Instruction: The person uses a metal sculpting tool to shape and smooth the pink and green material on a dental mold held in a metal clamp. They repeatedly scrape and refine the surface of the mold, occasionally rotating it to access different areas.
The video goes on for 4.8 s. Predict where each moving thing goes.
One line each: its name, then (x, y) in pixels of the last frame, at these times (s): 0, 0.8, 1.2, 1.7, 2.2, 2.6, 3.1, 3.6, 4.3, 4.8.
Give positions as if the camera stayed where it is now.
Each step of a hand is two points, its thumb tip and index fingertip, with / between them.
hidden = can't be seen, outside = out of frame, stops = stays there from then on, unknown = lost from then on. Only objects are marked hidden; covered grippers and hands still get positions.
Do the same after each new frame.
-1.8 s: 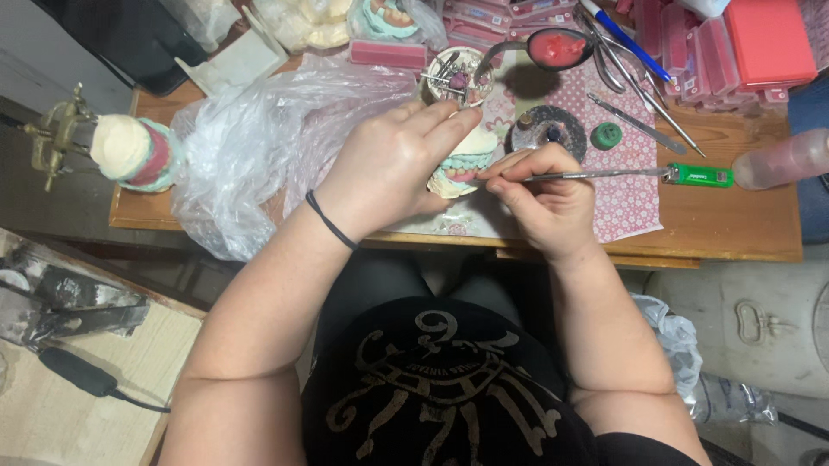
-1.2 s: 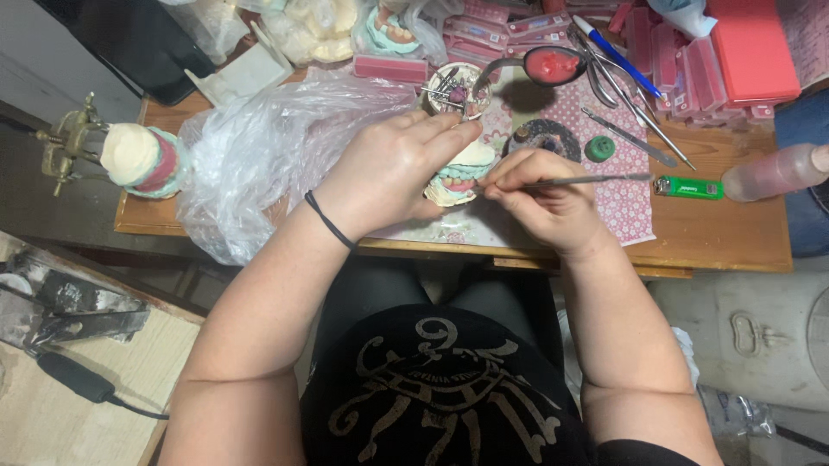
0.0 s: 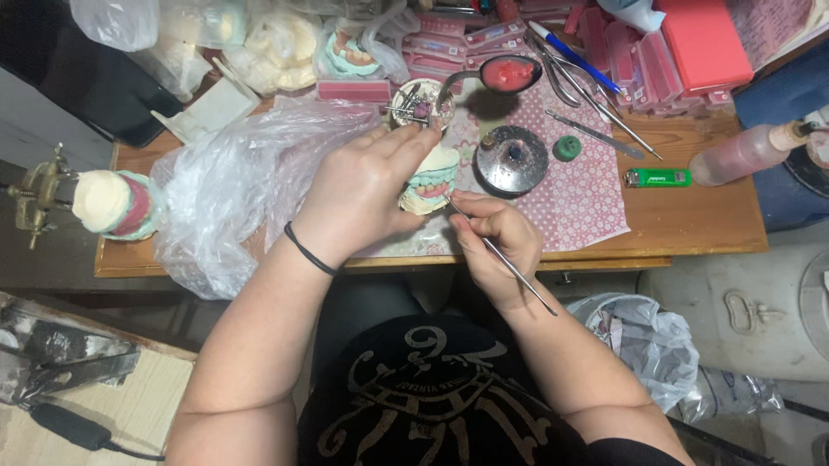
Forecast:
metal sculpting tool: (501, 255) (525, 228) (528, 230) (553, 229) (581, 222) (620, 186) (590, 183) stops
lower dental mold with pink wax and teeth on brass clamp: (426, 195) (428, 201) (427, 204) (426, 205) (405, 182) (405, 183) (411, 188) (412, 191) (399, 179) (414, 222)
green upper dental mold on brass hinge arm: (435, 166) (437, 169) (437, 172) (433, 173) (391, 154) (392, 154) (400, 161) (403, 163) (383, 152) (408, 186)
left hand: (418, 225)/(437, 136) (413, 229)/(441, 141) (414, 229)/(440, 144) (423, 224)/(436, 143) (412, 208)/(380, 128) (411, 207)/(379, 127) (416, 212)/(386, 129) (418, 214)/(391, 133) (403, 212)/(378, 123) (427, 236)/(401, 159)
right hand: (446, 215)/(466, 229) (470, 205)/(495, 211) (468, 209)/(494, 213) (490, 216)/(516, 216) (527, 208)/(542, 206) (601, 181)/(621, 170) (453, 258)/(474, 209) (495, 274)/(483, 262) (708, 330)/(705, 319) (630, 311)/(621, 303)

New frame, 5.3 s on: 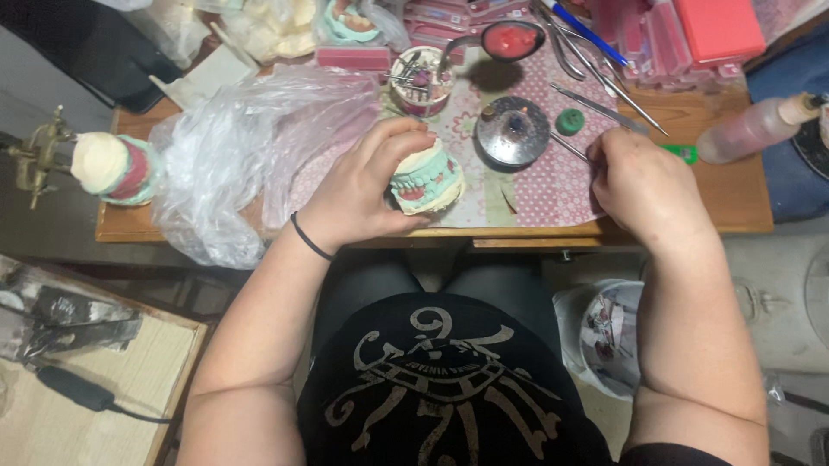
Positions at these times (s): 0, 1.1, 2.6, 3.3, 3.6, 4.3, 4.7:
metal sculpting tool: (586, 157) (555, 198) (491, 170) (450, 176) (497, 143) (470, 115) (514, 131)
lower dental mold with pink wax and teeth on brass clamp: (433, 192) (430, 196) (433, 245) (428, 263) (436, 231) (417, 202) (417, 199)
green upper dental mold on brass hinge arm: (418, 166) (424, 162) (380, 176) (341, 224) (257, 129) (265, 114) (265, 114)
left hand: (427, 217)/(430, 141) (423, 213)/(431, 141) (412, 176)/(417, 155) (369, 223)/(387, 195) (283, 147)/(232, 105) (434, 254)/(346, 136) (428, 261)/(388, 136)
right hand: (605, 172)/(601, 161) (509, 189)/(528, 187) (469, 178)/(445, 172) (439, 189)/(427, 216) (467, 159)/(459, 189) (436, 130)/(426, 161) (476, 133)/(433, 161)

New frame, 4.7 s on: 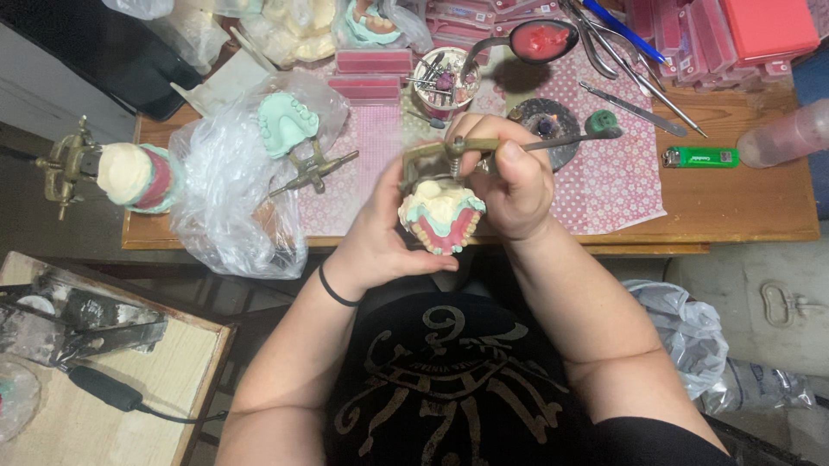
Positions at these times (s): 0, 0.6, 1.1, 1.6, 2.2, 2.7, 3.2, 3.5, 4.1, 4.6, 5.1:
metal sculpting tool: (547, 144) (548, 201) (550, 206) (542, 213) (543, 194) (553, 198) (529, 223) (471, 320) (557, 293) (732, 283) (513, 208)
lower dental mold with pink wax and teeth on brass clamp: (442, 211) (431, 195) (430, 194) (430, 192) (425, 188) (425, 188) (407, 168) (360, 154) (385, 166) (414, 172) (420, 185)
left hand: (450, 272)/(411, 145) (451, 231)/(415, 169) (446, 234)/(411, 167) (446, 234)/(411, 168) (445, 231)/(409, 157) (437, 229)/(406, 137) (429, 207)/(388, 131) (392, 187)/(328, 147) (410, 203)/(345, 132) (430, 206)/(393, 145) (437, 217)/(414, 165)
right hand: (506, 146)/(459, 172) (481, 190)/(491, 175) (478, 196)/(507, 195) (472, 195)/(496, 199) (473, 185)/(495, 190) (487, 175)/(484, 171) (513, 193)/(503, 146) (410, 298)/(421, 268) (525, 265)/(567, 243) (730, 238)/(746, 215) (464, 192)/(461, 184)

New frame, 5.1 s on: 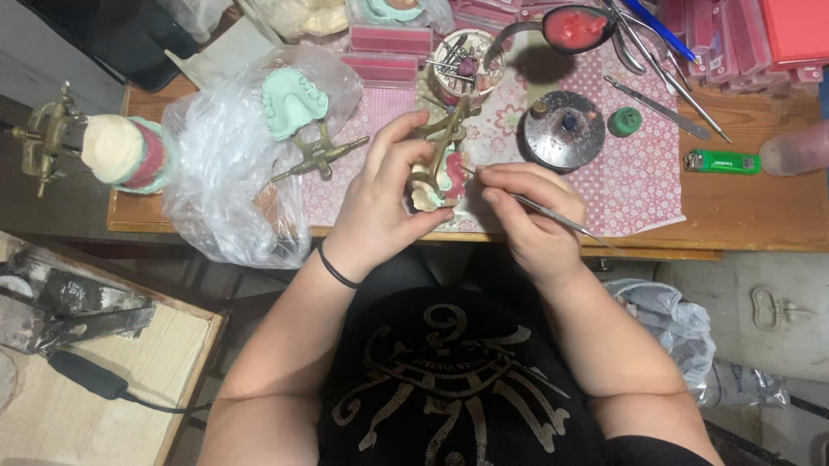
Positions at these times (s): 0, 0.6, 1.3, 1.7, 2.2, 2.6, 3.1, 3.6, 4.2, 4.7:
metal sculpting tool: (538, 207) (511, 234) (515, 229) (522, 236) (514, 237) (506, 243) (515, 240) (511, 227) (516, 217) (521, 215)
left hand: (453, 212)/(434, 155) (460, 221)/(434, 120) (454, 217)/(437, 111) (449, 221)/(444, 117) (457, 230)/(446, 120) (459, 229)/(440, 120) (453, 228)/(436, 121) (448, 222)/(424, 114) stops
right hand: (486, 187)/(483, 179) (465, 204)/(486, 215) (467, 199)/(490, 213) (476, 206)/(498, 222) (462, 201)/(479, 212) (462, 202)/(476, 217) (469, 206)/(486, 217) (465, 200)/(486, 211) (465, 192)/(486, 206) (465, 190)/(484, 202)

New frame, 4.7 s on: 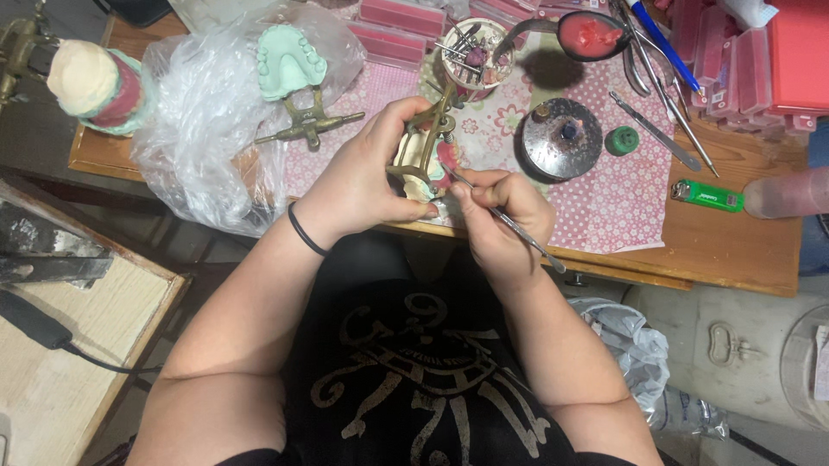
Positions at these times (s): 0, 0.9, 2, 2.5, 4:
metal sculpting tool: (505, 220) (506, 231) (504, 228) (531, 205) (530, 201)
right hand: (453, 186)/(471, 201) (462, 197)/(487, 214) (445, 183)/(466, 204) (472, 180)/(496, 191) (469, 180)/(497, 188)

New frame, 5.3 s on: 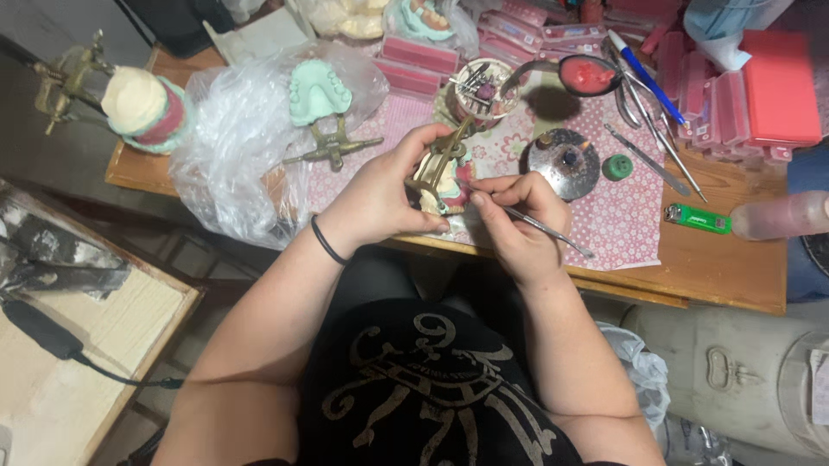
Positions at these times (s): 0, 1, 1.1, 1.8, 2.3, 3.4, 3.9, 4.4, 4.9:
metal sculpting tool: (526, 219) (811, 451) outside (740, 396) (653, 292) (550, 219) (547, 230) (548, 231) (549, 224)
lower dental mold with pink wax and teeth on brass clamp: (443, 179) (447, 183) (403, 164) (459, 189) (444, 181) (439, 172) stops
left hand: (446, 234)/(449, 129) (442, 230)/(447, 142) (405, 206)/(374, 167) (466, 221)/(467, 143) (433, 214)/(442, 165) (439, 213)/(433, 133) (443, 212)/(428, 149) (444, 211)/(419, 163) (443, 210)/(414, 161)
right hand: (469, 193)/(493, 204) (793, 428)/(813, 443) (789, 451)/outside (784, 398)/(802, 405) (630, 288)/(566, 249) (490, 192)/(497, 187) (487, 202)/(507, 206) (482, 204)/(495, 209) (474, 196)/(489, 202)

